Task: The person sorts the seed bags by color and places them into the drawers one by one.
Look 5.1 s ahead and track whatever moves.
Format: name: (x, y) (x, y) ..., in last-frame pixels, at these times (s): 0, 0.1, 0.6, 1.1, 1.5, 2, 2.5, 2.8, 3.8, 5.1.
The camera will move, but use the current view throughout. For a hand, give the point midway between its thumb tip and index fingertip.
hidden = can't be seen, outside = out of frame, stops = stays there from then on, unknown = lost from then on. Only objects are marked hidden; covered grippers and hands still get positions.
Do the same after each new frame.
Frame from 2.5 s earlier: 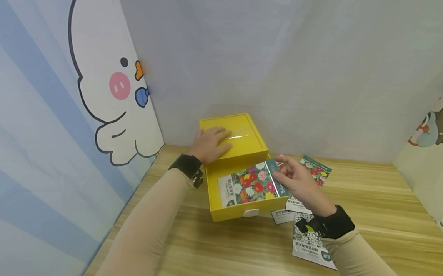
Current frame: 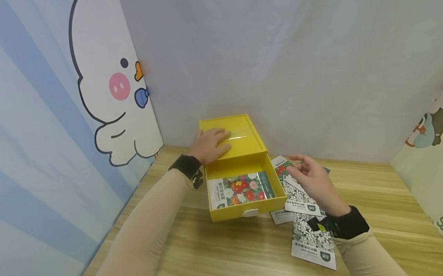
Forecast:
multicolored flower seed packet: (326, 171) (326, 171) (326, 171) (326, 171) (307, 170) (308, 172) (313, 175) (313, 176) (315, 179) (317, 177)
right hand: (281, 160) (286, 159) (306, 156) (312, 159) (298, 174) (296, 183) (299, 185) (301, 187) (314, 190) (313, 191)

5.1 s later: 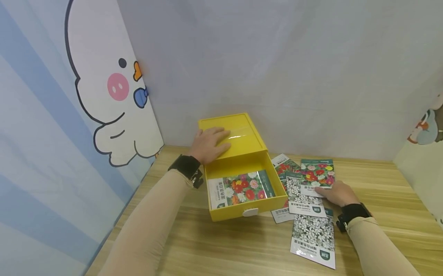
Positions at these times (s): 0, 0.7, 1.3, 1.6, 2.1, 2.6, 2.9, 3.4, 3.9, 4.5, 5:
multicolored flower seed packet: (317, 176) (327, 174) (332, 170) (329, 164) (321, 159) (315, 157) (312, 157) (303, 161) (287, 167) (269, 178) (254, 181)
right hand: (314, 189) (329, 178) (334, 173) (333, 168) (328, 163) (325, 159) (324, 158) (317, 159) (303, 160) (277, 175) (263, 180)

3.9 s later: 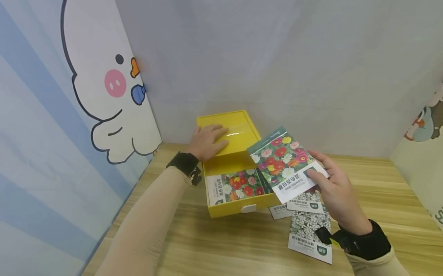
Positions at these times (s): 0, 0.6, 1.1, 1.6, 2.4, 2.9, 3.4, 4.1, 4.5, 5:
multicolored flower seed packet: (284, 164) (265, 176) (249, 179) (241, 181) (232, 181) (229, 181) (228, 181) (223, 181) (222, 181) (227, 178)
right hand: (300, 158) (275, 172) (261, 177) (253, 181) (243, 186) (242, 185) (242, 180) (237, 181) stops

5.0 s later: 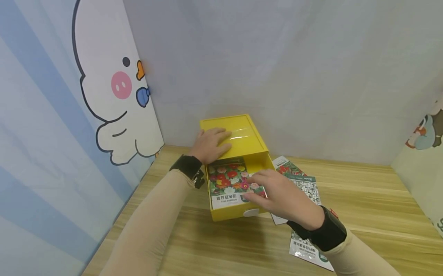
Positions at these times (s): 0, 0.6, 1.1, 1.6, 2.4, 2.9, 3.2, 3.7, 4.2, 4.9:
yellow drawer with white tab: (242, 195) (246, 193) (246, 193) (246, 193) (246, 190) (243, 184) (242, 182) (241, 178) (239, 175) (236, 171)
left hand: (228, 138) (228, 137) (226, 144) (226, 145) (226, 145) (226, 145) (226, 145) (222, 143) (223, 159) (216, 159)
right hand: (242, 187) (249, 201) (250, 201) (252, 200) (252, 195) (249, 186) (248, 175) (250, 165) (250, 158) (246, 153)

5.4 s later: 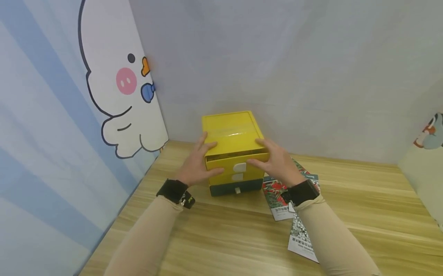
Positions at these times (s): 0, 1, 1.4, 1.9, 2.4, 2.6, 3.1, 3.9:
left hand: (218, 156) (217, 155) (216, 155) (217, 154) (216, 154) (216, 154) (217, 152) (239, 140)
right hand: (247, 149) (249, 150) (249, 149) (249, 149) (248, 149) (249, 148) (251, 163) (230, 177)

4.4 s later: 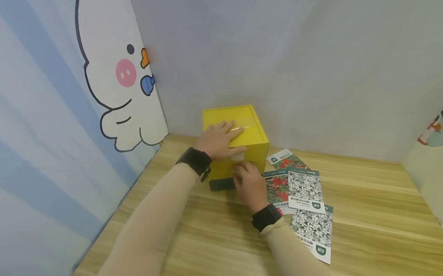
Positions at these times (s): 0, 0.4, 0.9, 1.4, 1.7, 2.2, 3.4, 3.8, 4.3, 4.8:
yellow drawer with white tab: (228, 171) (228, 171) (228, 171) (236, 170) (236, 171) (236, 172) stops

